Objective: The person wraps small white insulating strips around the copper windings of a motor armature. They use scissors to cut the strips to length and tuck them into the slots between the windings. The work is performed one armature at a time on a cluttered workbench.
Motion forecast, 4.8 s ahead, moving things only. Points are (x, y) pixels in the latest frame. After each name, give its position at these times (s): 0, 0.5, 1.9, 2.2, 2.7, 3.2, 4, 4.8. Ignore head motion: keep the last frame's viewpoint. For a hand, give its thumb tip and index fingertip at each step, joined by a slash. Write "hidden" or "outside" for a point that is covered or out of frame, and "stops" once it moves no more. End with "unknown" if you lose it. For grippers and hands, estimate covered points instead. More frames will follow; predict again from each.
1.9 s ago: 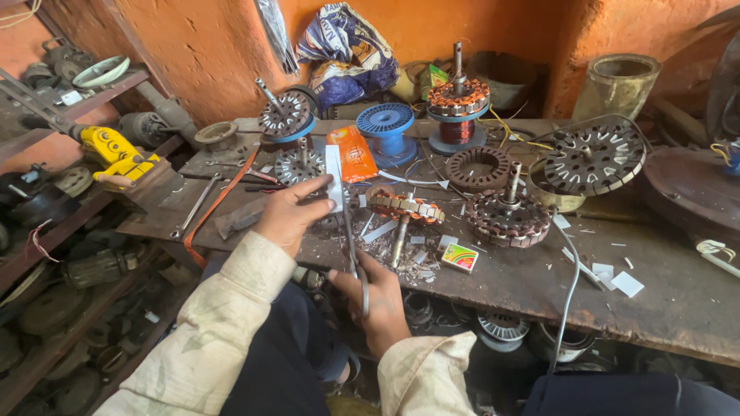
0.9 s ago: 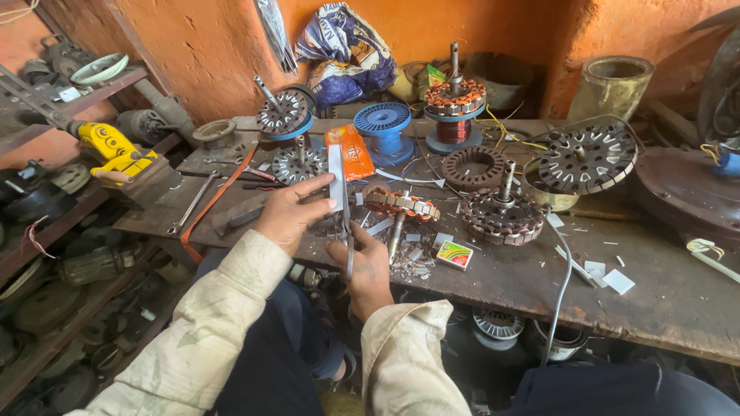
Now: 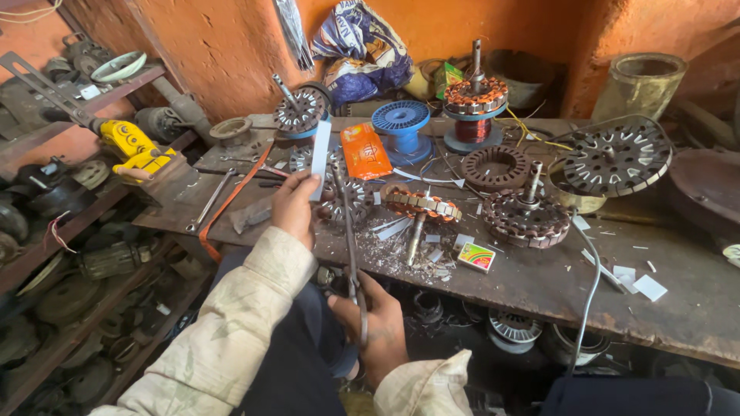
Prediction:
large metal scissors: (353, 263) (351, 259) (354, 264) (357, 263) (370, 268) (362, 263) stops
long white insulating strip: (320, 157) (348, 177) (368, 185) (369, 193) (383, 219) stops
left hand: (317, 180)/(317, 174) (318, 188)/(322, 176) (328, 195)/(330, 192) (331, 197)/(332, 195) (331, 190)/(334, 180) (339, 189)/(342, 182) stops
right hand: (333, 299)/(344, 271) (332, 290)/(342, 265) (342, 296)/(345, 271) (347, 295)/(347, 275) (355, 295)/(359, 273) (350, 295)/(350, 273) stops

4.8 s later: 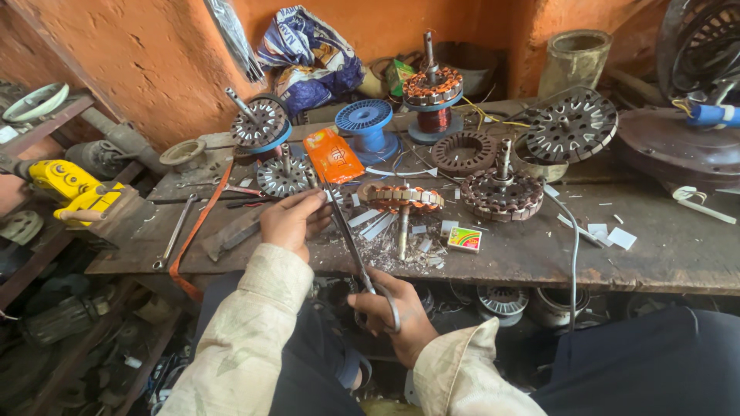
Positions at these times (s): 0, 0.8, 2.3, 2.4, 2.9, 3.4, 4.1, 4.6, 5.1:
large metal scissors: (360, 266) (360, 267) (362, 265) (362, 263) (363, 267) (365, 269) (430, 256) (592, 243) (599, 226)
small white insulation piece: (327, 196) (326, 196) (325, 193) (321, 196) (327, 196) (329, 197) (325, 193) (342, 191) (351, 195)
left hand: (319, 197)/(319, 192) (320, 198)/(318, 192) (319, 196)/(315, 191) (316, 195)/(313, 187) (319, 197)/(318, 192) (320, 199)/(322, 193) (323, 198)/(319, 188) (333, 195)/(331, 186) (345, 201)/(342, 195)
right hand: (356, 300)/(351, 275) (354, 300)/(351, 275) (358, 299)/(354, 271) (359, 300)/(355, 270) (359, 302)/(355, 270) (362, 300)/(356, 273) (405, 256)/(416, 224) (563, 268)/(610, 269) (582, 254)/(608, 252)

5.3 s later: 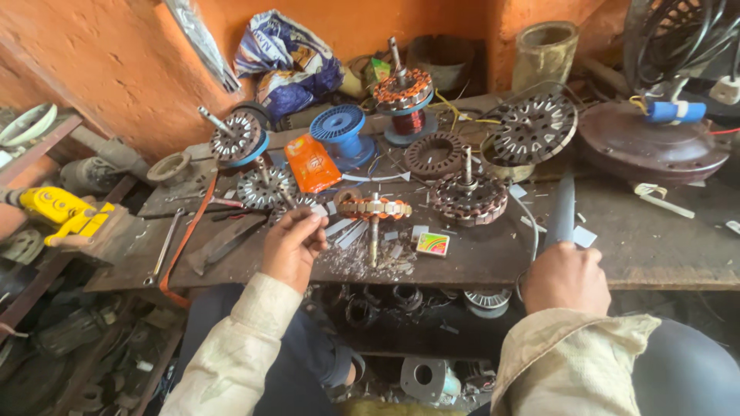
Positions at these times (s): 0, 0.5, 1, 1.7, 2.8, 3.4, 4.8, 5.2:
small white insulation piece: (319, 211) (324, 218) (378, 262) (366, 261) hidden (359, 238) hidden hidden
left hand: (313, 220)/(310, 213) (317, 226)/(314, 215) (367, 262)/(370, 252) (358, 253)/(365, 250) (358, 238)/(362, 227) (352, 238)/(359, 235) (378, 215)/(358, 166) (377, 221)/(359, 178)
right hand: (545, 262)/(565, 260) (557, 245)/(568, 246) (370, 266)/(375, 249) (372, 261)/(372, 251) (367, 246)/(364, 229) (362, 244)/(365, 234) (394, 212)/(394, 200) (390, 213)/(386, 202)

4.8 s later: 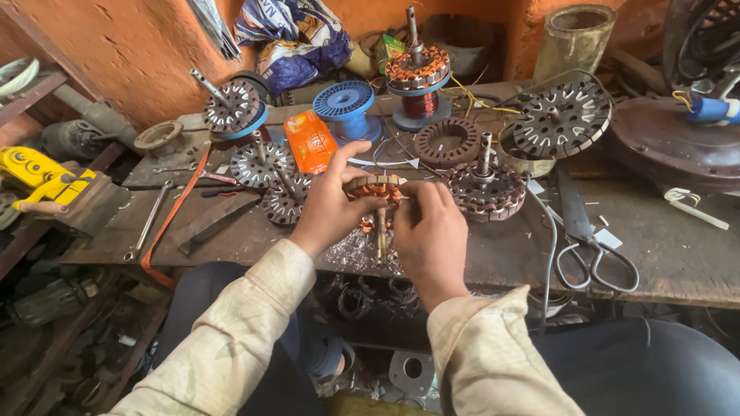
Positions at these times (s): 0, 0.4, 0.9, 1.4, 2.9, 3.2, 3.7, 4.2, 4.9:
left hand: (386, 202)/(367, 146) (383, 209)/(367, 160) (385, 206)/(369, 169) (386, 209)/(378, 177) (373, 200)/(369, 186) (371, 199)/(366, 188) (370, 196)/(364, 188) (372, 201)/(367, 190) (371, 203)/(366, 193)
right hand: (406, 201)/(406, 188) (401, 201)/(396, 189) (403, 201)/(399, 191) (406, 203)/(404, 195) (399, 195)/(395, 184) (396, 201)/(389, 190) (404, 195)/(410, 181) (382, 205)/(379, 194) (395, 198)/(390, 193)

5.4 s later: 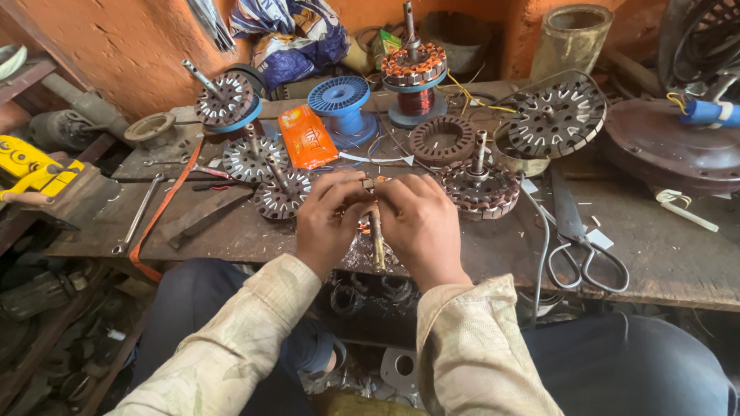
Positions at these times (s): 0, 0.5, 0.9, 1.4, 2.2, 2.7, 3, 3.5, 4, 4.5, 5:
right hand: (381, 197)/(379, 190) (391, 211)/(381, 199) (387, 201)/(386, 196) (383, 199)/(379, 193) (383, 199)/(384, 197) (386, 205)/(388, 204) (386, 201)/(389, 203) (388, 202)/(385, 198) (378, 192)/(384, 176) (379, 192)/(385, 182) (379, 189)/(385, 182)

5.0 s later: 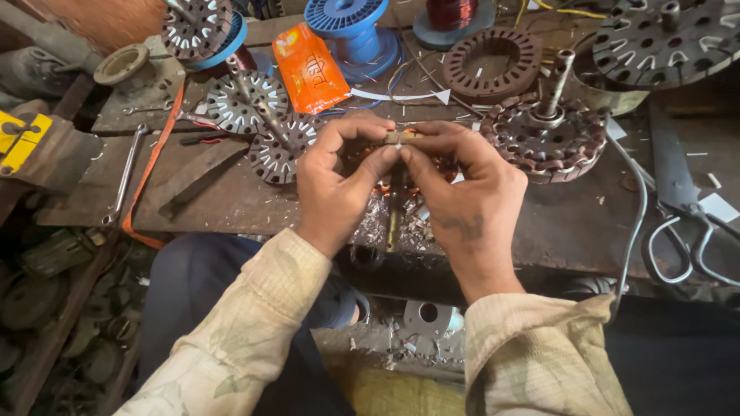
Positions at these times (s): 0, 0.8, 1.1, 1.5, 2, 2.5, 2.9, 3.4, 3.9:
copper-wound armature with shaft: (397, 151) (402, 156) (405, 154) (410, 163) (401, 199) (406, 174) (411, 146) (417, 137) (425, 137)
left hand: (389, 153)/(378, 139) (392, 162)/(398, 139) (397, 162)/(402, 138) (392, 174)/(399, 137) (376, 216)/(391, 152) (382, 181)/(388, 127) (398, 141)/(407, 115) (399, 137)/(411, 115) (394, 118)/(398, 99)
right hand: (411, 152)/(419, 141) (411, 151)/(427, 147) (420, 151)/(431, 151) (417, 165)/(442, 151) (399, 222)/(430, 185) (408, 194)/(439, 168) (437, 162)/(436, 127) (445, 170)/(434, 125) (402, 178)/(421, 147)

